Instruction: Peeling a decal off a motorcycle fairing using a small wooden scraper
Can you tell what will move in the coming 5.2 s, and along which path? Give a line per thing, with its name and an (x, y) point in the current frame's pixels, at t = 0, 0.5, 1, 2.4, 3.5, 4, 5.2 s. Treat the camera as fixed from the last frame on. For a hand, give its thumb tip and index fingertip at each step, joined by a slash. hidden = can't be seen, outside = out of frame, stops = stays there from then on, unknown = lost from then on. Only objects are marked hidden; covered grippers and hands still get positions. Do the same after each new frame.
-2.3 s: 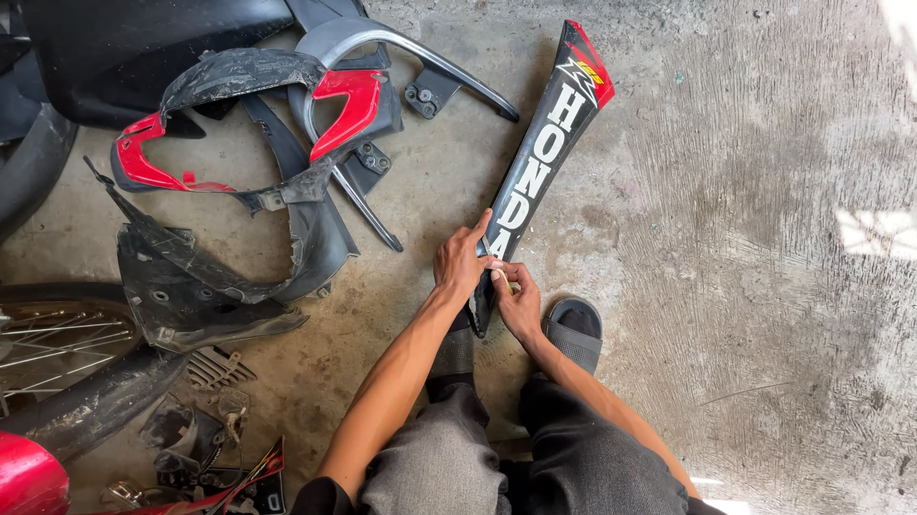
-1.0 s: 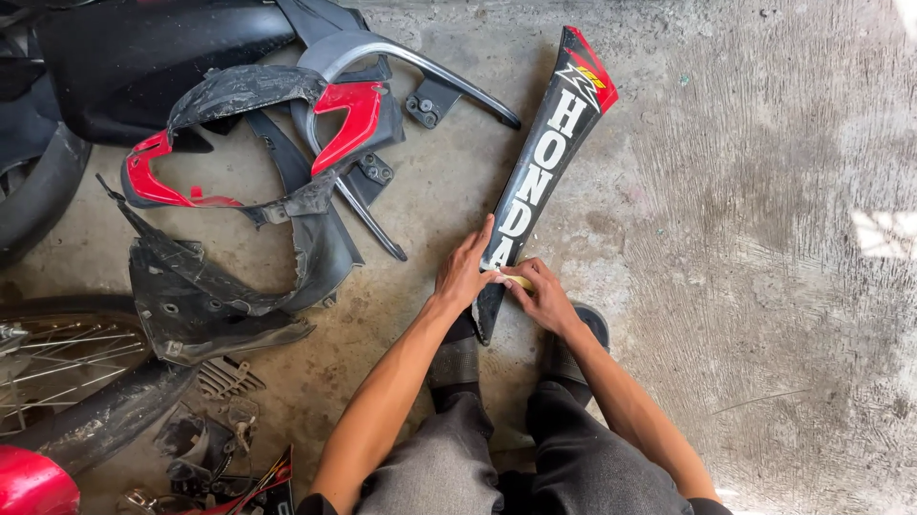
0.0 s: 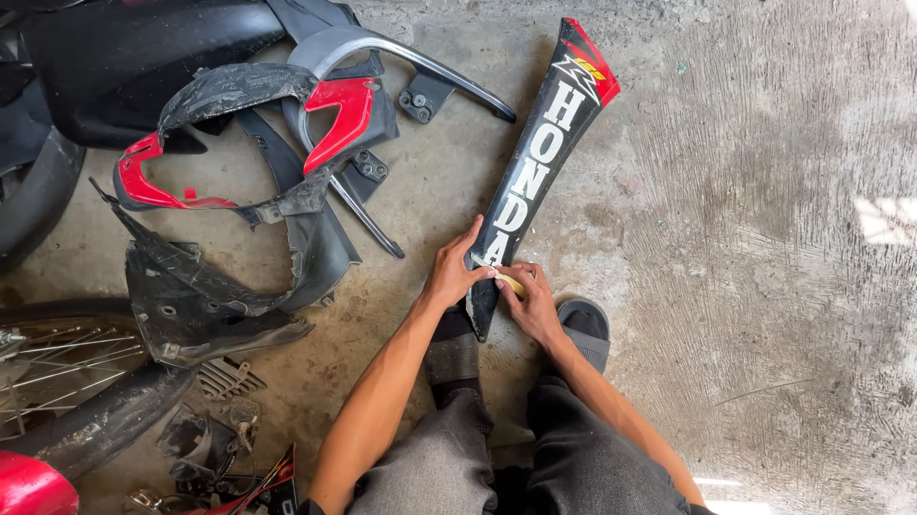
black and red Honda fairing panel: (539, 157) (526, 155) (536, 175) (541, 176) (545, 173) stops
small wooden scraper: (510, 282) (512, 285) (519, 302) (527, 295) (533, 297) stops
left hand: (496, 276)/(483, 215) (498, 278)/(478, 221) (500, 296)/(482, 236) (505, 296)/(487, 235) (509, 290)/(493, 237) stops
right hand: (498, 284)/(496, 267) (500, 287)/(497, 272) (509, 306)/(502, 291) (517, 298)/(504, 285) stops

